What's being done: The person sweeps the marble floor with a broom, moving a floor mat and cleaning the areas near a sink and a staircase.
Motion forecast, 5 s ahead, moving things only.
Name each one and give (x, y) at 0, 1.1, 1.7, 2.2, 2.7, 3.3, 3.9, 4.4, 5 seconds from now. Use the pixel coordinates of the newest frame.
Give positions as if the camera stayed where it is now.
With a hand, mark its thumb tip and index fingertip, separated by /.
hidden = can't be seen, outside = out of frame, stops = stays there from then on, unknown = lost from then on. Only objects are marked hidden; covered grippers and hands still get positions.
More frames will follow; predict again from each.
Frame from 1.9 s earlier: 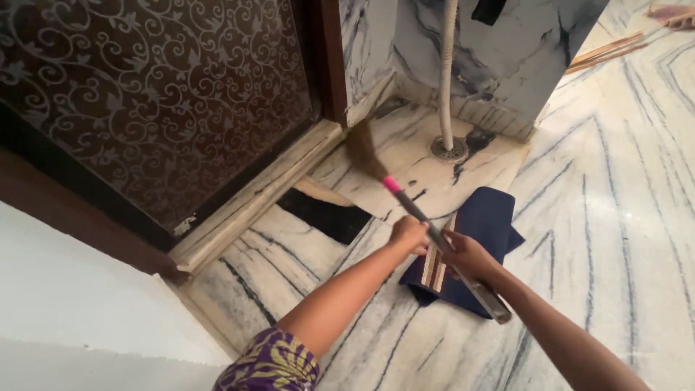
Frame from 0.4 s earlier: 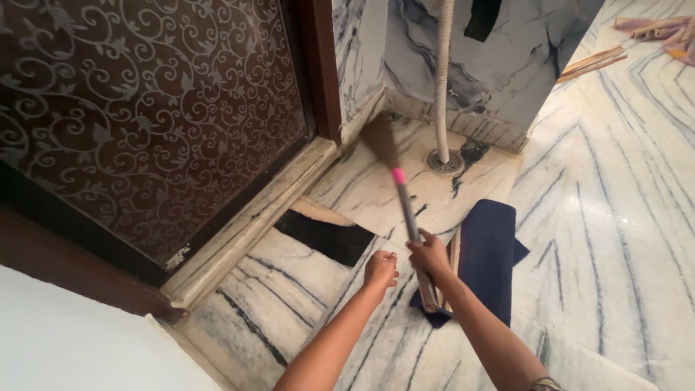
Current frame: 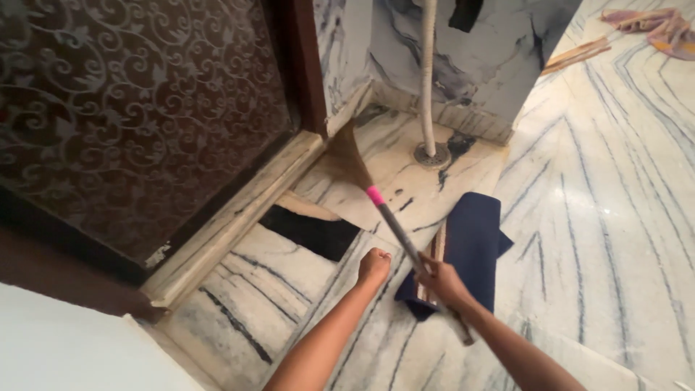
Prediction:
grass broom with pink collar and metal handle: (376, 197) (454, 220) (491, 203) (491, 203) (491, 203) (491, 203) (509, 204) (446, 192) (390, 145)
navy floor mat with tan stripes: (460, 254) (459, 264) (474, 230) (338, 180) (313, 240) stops
left hand: (389, 254)/(385, 256) (436, 312)/(420, 262) (407, 218)/(418, 207) (265, 189)/(275, 170) (310, 257)/(317, 241) (464, 275)/(458, 252) (442, 277)/(434, 256) (451, 263)/(440, 243) (419, 247)/(409, 240)
right hand: (421, 277)/(423, 252) (487, 254)/(485, 257) (516, 177)/(511, 179) (372, 206)/(379, 184) (371, 279)/(369, 263) (517, 283)/(524, 261) (561, 292)/(564, 277) (473, 280)/(469, 271) (404, 221)/(399, 213)

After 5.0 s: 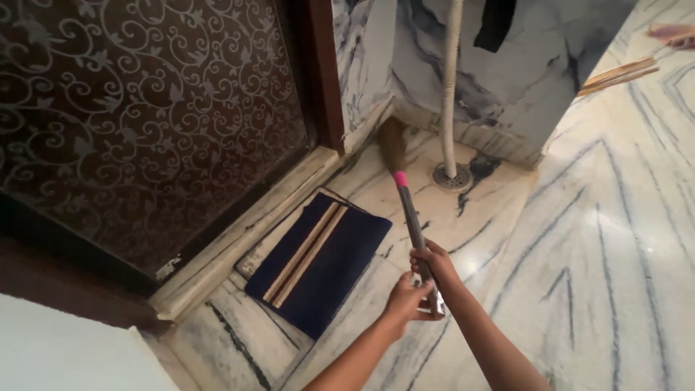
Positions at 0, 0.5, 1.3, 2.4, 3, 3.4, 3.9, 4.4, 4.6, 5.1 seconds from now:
grass broom with pink collar and metal handle: (401, 180) (391, 134) hidden hidden hidden hidden hidden hidden hidden hidden
left hand: (431, 283)/(421, 273) (394, 250)/(409, 274) outside unknown
right hand: (416, 252)/(412, 243) (393, 237)/(394, 233) outside unknown

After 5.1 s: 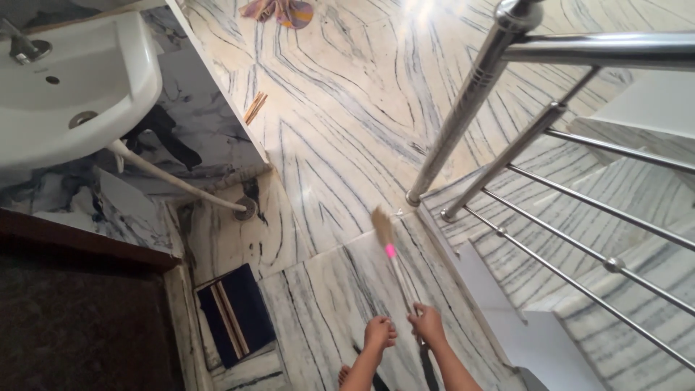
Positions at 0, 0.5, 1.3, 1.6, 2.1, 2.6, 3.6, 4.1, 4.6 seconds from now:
grass broom with pink collar and metal handle: (390, 251) (441, 321) (424, 291) (445, 295) (414, 323) (453, 343) (393, 346) (447, 328) (431, 355)
left hand: (390, 316)/(395, 319) (437, 352)/(438, 366) (429, 353)/(425, 353) (438, 371)/(434, 367) outside outside outside outside outside
right hand: (405, 314)/(411, 300) (430, 349)/(426, 360) (426, 345)/(428, 347) (438, 372)/(437, 368) outside (436, 385)/outside outside (485, 390)/(483, 372) outside/(477, 385)

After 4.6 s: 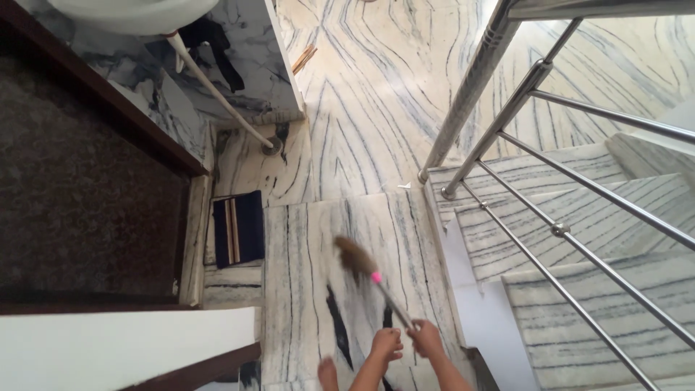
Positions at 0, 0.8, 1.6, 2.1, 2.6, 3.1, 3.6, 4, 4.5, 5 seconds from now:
grass broom with pink collar and metal handle: (376, 278) (374, 186) (404, 161) (394, 158) (335, 174) (325, 148) (299, 128) (310, 115) (309, 110) (314, 96)
left hand: (403, 324)/(405, 331) (361, 245)/(361, 253) (391, 201)/(393, 209) (398, 189)/(401, 197) (380, 193)/(381, 205) (364, 178)/(366, 187) (329, 160)/(332, 170) (313, 156)/(313, 166) (327, 137)/(329, 145) (330, 118)/(333, 125)
right hand: (402, 326)/(408, 316) (369, 245)/(380, 237) (391, 206)/(398, 205) (397, 190)/(397, 194) (373, 194)/(373, 193) (361, 182)/(362, 176) (324, 164)/(326, 164) (324, 147)/(331, 146) (327, 136)/(334, 135) (331, 118)/(337, 118)

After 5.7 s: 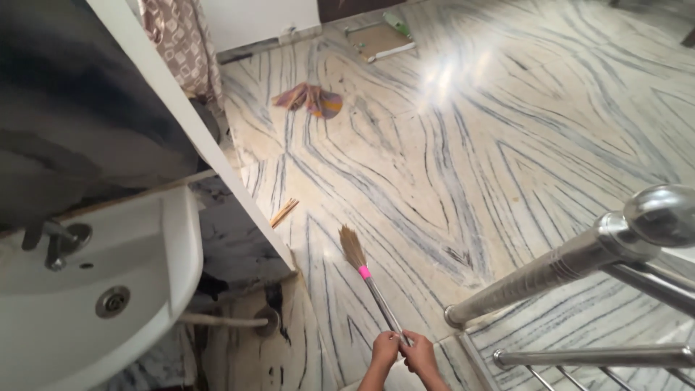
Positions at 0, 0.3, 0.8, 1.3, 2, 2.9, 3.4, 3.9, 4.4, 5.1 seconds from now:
grass broom with pink collar and metal handle: (364, 273) (373, 259) (399, 234) (410, 194) (408, 133) (450, 79) (443, 58) (429, 39) (420, 45) (469, 120)
left hand: (399, 327)/(399, 331) (389, 318)/(392, 329) (409, 287)/(410, 300) (430, 243)/(431, 251) (423, 177)/(426, 182) (474, 108)/(477, 111) (471, 71)/(476, 74) (464, 50)/(467, 52) (457, 45)/(460, 47) (500, 103)/(500, 104)
right hand: (395, 334)/(399, 324) (387, 324)/(395, 316) (407, 292)/(412, 290) (427, 246)/(431, 242) (425, 179)/(427, 175) (474, 112)/(473, 112) (471, 77)/(471, 77) (464, 57)/(462, 57) (462, 51)/(465, 51) (508, 101)/(507, 107)

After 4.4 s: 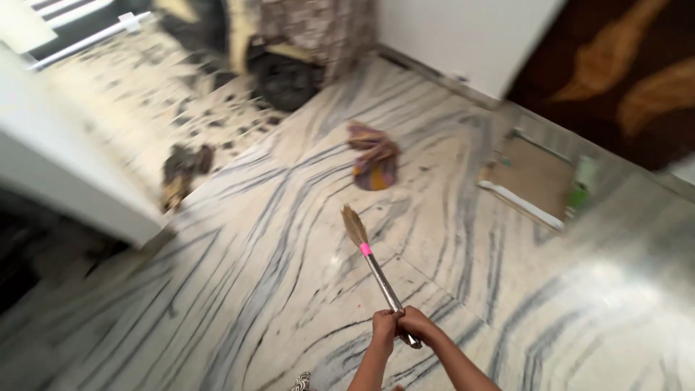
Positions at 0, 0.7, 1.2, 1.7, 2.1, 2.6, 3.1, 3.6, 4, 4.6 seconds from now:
grass broom with pink collar and metal handle: (366, 250) outside outside outside outside outside outside outside outside (38, 378)
left hand: (403, 309)/(403, 316) outside outside outside outside outside outside outside outside outside
right hand: (396, 324)/(396, 329) outside outside outside outside outside outside outside outside outside

